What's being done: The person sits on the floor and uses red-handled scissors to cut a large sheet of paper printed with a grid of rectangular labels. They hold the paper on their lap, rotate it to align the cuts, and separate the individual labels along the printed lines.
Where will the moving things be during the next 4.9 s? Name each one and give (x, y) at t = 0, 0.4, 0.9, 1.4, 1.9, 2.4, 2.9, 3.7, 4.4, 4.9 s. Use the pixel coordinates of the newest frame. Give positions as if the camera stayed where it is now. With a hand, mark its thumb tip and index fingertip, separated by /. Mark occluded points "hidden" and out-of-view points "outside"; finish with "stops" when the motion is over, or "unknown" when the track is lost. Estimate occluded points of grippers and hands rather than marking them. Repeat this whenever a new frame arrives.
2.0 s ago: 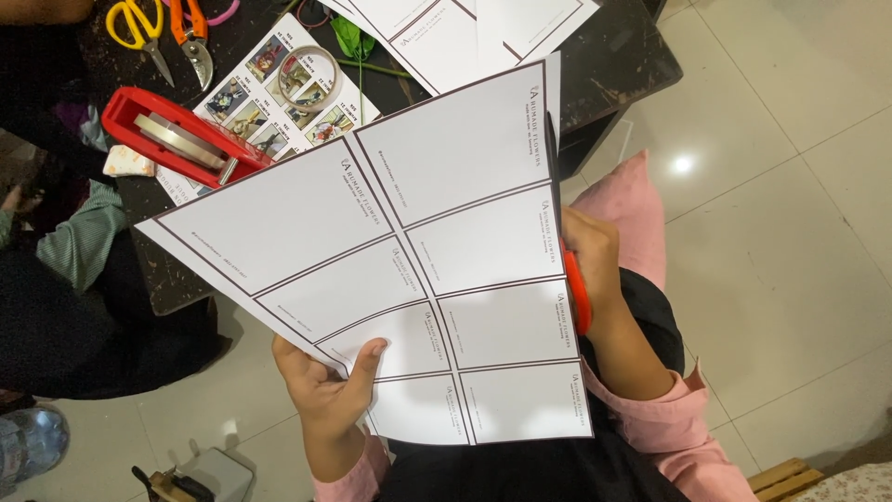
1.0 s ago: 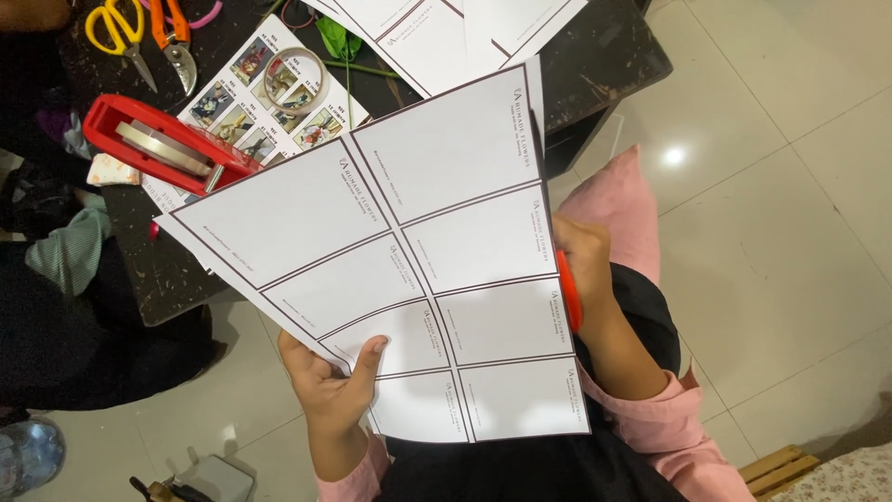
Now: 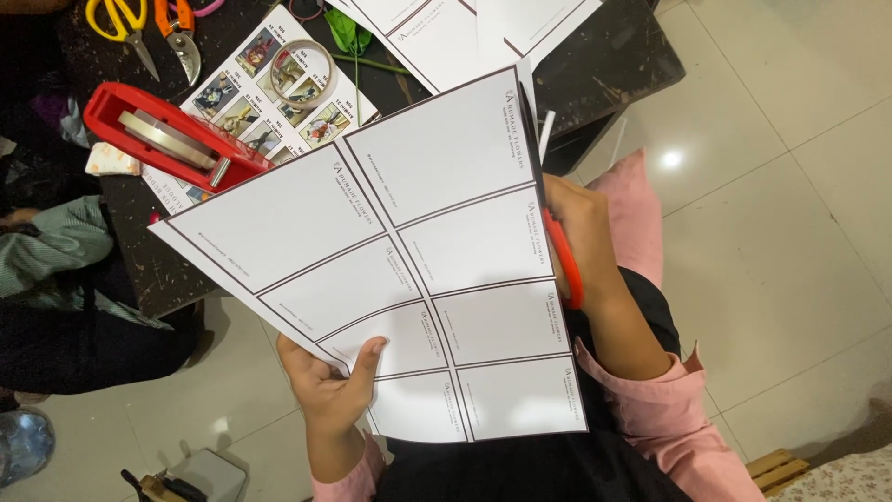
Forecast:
white sheet printed with label grid: (404, 262) (395, 254) (374, 247) (353, 218) (336, 187) (332, 193) (332, 187) (322, 224) (400, 244) (463, 276)
red-handled scissors: (555, 230) (538, 220) (496, 202) (444, 151) (409, 100) (400, 102) (393, 74) outside (580, 200) (681, 180)
left hand: (378, 344)/(307, 312) (373, 337)/(308, 312) (357, 328)/(289, 301) (329, 288)/(270, 263) (309, 243)/(262, 229) (303, 249)/(253, 233) (304, 240)/(251, 230) (295, 279)/(227, 264) (365, 302)/(286, 259) (416, 311)/(364, 252)
right hand: (524, 209)/(535, 227) (504, 202)/(524, 225) (476, 193)/(500, 209) (424, 148)/(451, 159) (402, 107)/(414, 110) (392, 106)/(407, 100) (380, 76)/(412, 98) outside (544, 185)/(530, 201) (604, 179)/(610, 180)

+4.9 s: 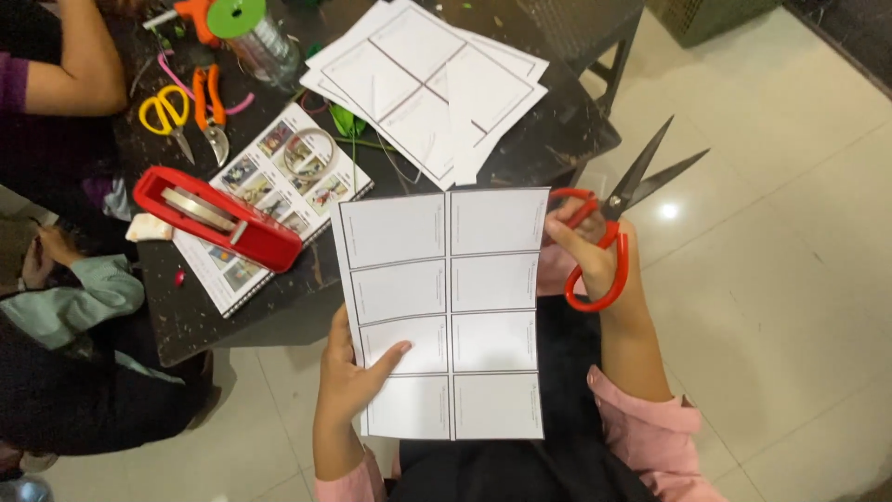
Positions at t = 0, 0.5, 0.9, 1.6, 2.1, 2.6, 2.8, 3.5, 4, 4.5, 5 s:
white sheet printed with label grid: (446, 314) (444, 322) (427, 314) (429, 305) (423, 287) (446, 303) (450, 306) (444, 302) stops
red-handled scissors: (609, 223) (622, 196) (605, 203) (610, 237) (549, 281) (563, 280) (567, 259) (559, 250) (555, 249) stops
left hand: (404, 346)/(361, 296) (403, 355)/(355, 299) (379, 338)/(345, 272) (375, 320)/(343, 247) (395, 338)/(328, 292) (413, 355)/(351, 308) (415, 359)/(355, 307) (413, 361)/(354, 311) (411, 360)/(355, 314) (409, 360)/(348, 313) (409, 360)/(347, 315)
right hand: (550, 225)/(556, 225) (559, 203)/(574, 193) (549, 222)/(563, 205) (554, 248)/(565, 238) (517, 280)/(534, 279) (557, 238)/(551, 260) (557, 214)/(556, 240) (534, 233)/(537, 253) (535, 229)/(544, 252) (523, 224)/(543, 251) (515, 221)/(543, 252)

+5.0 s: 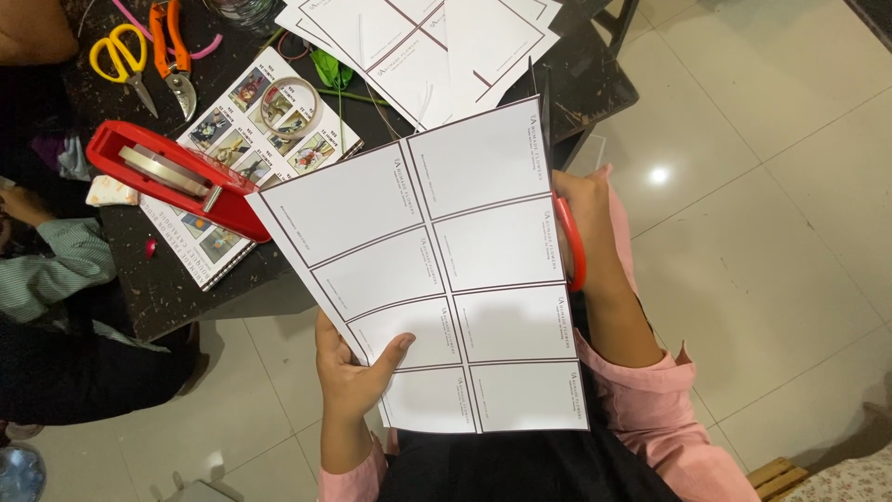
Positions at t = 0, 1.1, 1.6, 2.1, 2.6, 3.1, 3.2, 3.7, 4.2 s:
white sheet printed with label grid: (439, 271) (433, 269) (428, 268) (432, 276) (419, 269) (381, 236) (374, 227) (430, 222) (442, 230)
red-handled scissors: (563, 219) (552, 214) (544, 211) (550, 225) (565, 198) (585, 266) (577, 282) (572, 291) (563, 304)
left hand: (406, 336)/(338, 288) (402, 335)/(337, 288) (398, 333)/(335, 290) (398, 332)/(331, 286) (389, 326)/(324, 283) (355, 291)/(304, 270) (355, 283)/(321, 270) (429, 295)/(436, 279) (451, 313)/(458, 297)
right hand: (525, 187)/(555, 222) (517, 188)/(547, 223) (505, 186)/(531, 224) (514, 197)/(543, 217) (533, 182)/(555, 242) (557, 256)/(574, 293) (553, 276)/(570, 310) (554, 280)/(550, 300) (519, 322)/(541, 316)

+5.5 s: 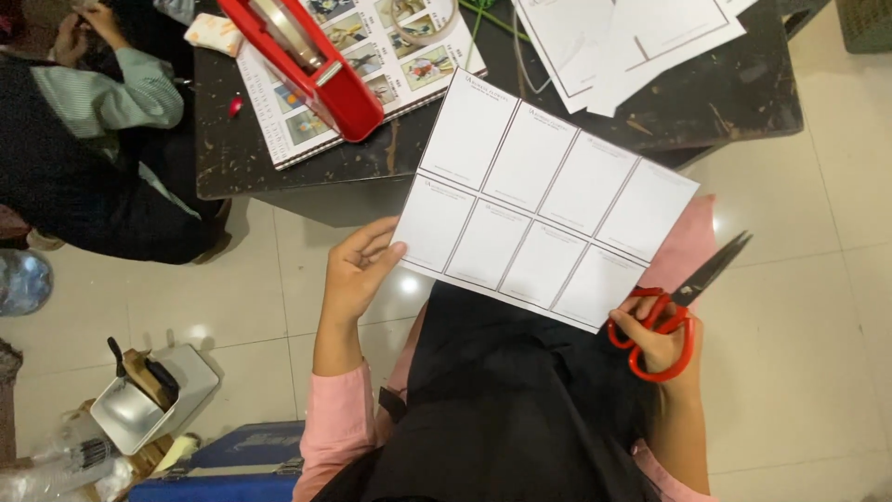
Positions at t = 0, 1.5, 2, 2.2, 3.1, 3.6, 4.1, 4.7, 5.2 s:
white sheet printed with label grid: (537, 209) (509, 236) (516, 228) (523, 223) (516, 147) (519, 155) (521, 160) stops
red-handled scissors: (669, 314) (705, 230) (744, 220) (765, 234) (593, 359) (557, 335) (555, 327) stops
left hand: (403, 245)/(399, 218) (428, 263)/(425, 275) (428, 258)/(424, 289) (431, 257)/(430, 287) (522, 256)/(518, 264) (528, 260)/(525, 266) stops
right hand: (610, 317)/(639, 320) (653, 251)/(693, 253) (684, 228)/(715, 245) (696, 227)/(721, 256) (586, 335)/(576, 376) (540, 317)/(548, 350) stops

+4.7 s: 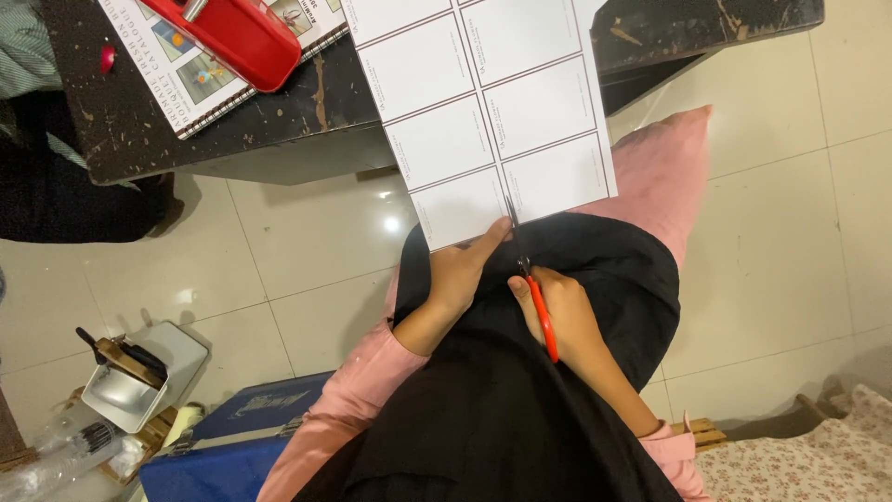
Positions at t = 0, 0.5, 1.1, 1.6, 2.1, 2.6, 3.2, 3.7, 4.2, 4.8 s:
white sheet printed with label grid: (482, 100) (481, 102) (481, 102) (484, 95) (482, 106) (488, 120) (489, 121) (479, 134) (479, 129) (493, 143)
red-handled scissors: (534, 289) (533, 289) (532, 287) (541, 286) (545, 296) (548, 287) (546, 286) (547, 284) (562, 301) (553, 289)
left hand: (507, 223)/(500, 221) (506, 224)/(499, 222) (508, 225)/(500, 222) (396, 208)/(415, 182) (483, 198)/(390, 141) (485, 221)/(387, 164) (485, 220)/(391, 166) (478, 201)/(393, 155) (468, 203)/(379, 159) (481, 224)/(391, 166)
right hand: (510, 276)/(529, 305) (511, 278)/(529, 309) (509, 280)/(531, 310) (521, 277)/(541, 309) (519, 296)/(539, 311) (526, 281)/(541, 309) (529, 275)/(541, 312) (527, 286)/(548, 310) (547, 296)/(563, 331) (533, 277)/(544, 310)

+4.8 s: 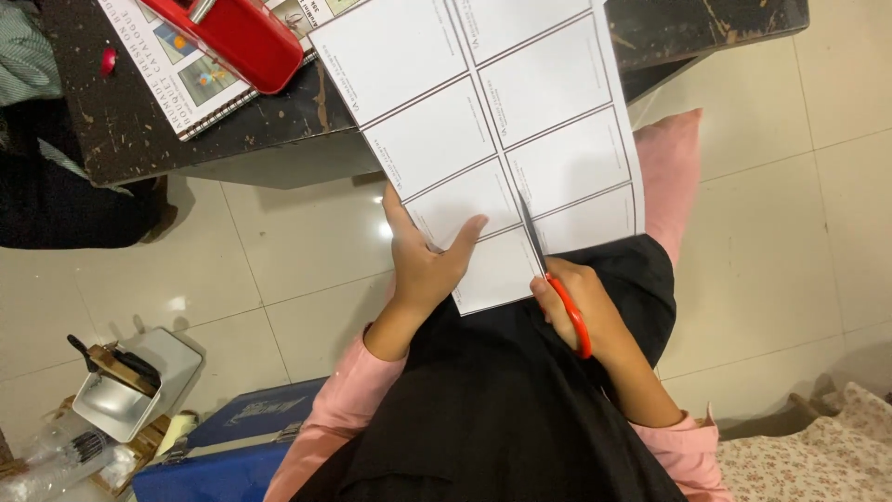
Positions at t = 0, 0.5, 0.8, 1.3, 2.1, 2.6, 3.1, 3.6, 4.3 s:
white sheet printed with label grid: (495, 142) (492, 144) (491, 144) (493, 146) (495, 143) (497, 141) (493, 141) (468, 162) (490, 178)
red-handled scissors: (553, 286) (552, 287) (548, 285) (548, 292) (552, 274) (553, 273) (548, 276) (534, 275) (538, 275)
left hand: (483, 222)/(394, 166) (482, 223)/(396, 168) (480, 221)/(392, 167) (479, 230)/(400, 169) (489, 250)/(410, 182) (493, 247)/(410, 182) (492, 244)/(409, 182) (444, 201)/(380, 152) (468, 239)/(424, 181)
right hand: (534, 274)/(545, 307) (533, 278)/(543, 301) (531, 278)/(542, 305) (543, 310)/(539, 306) (526, 276)/(540, 286) (514, 275)/(535, 280) (512, 276)/(532, 284) (515, 280)/(538, 285) (505, 280)/(531, 274)

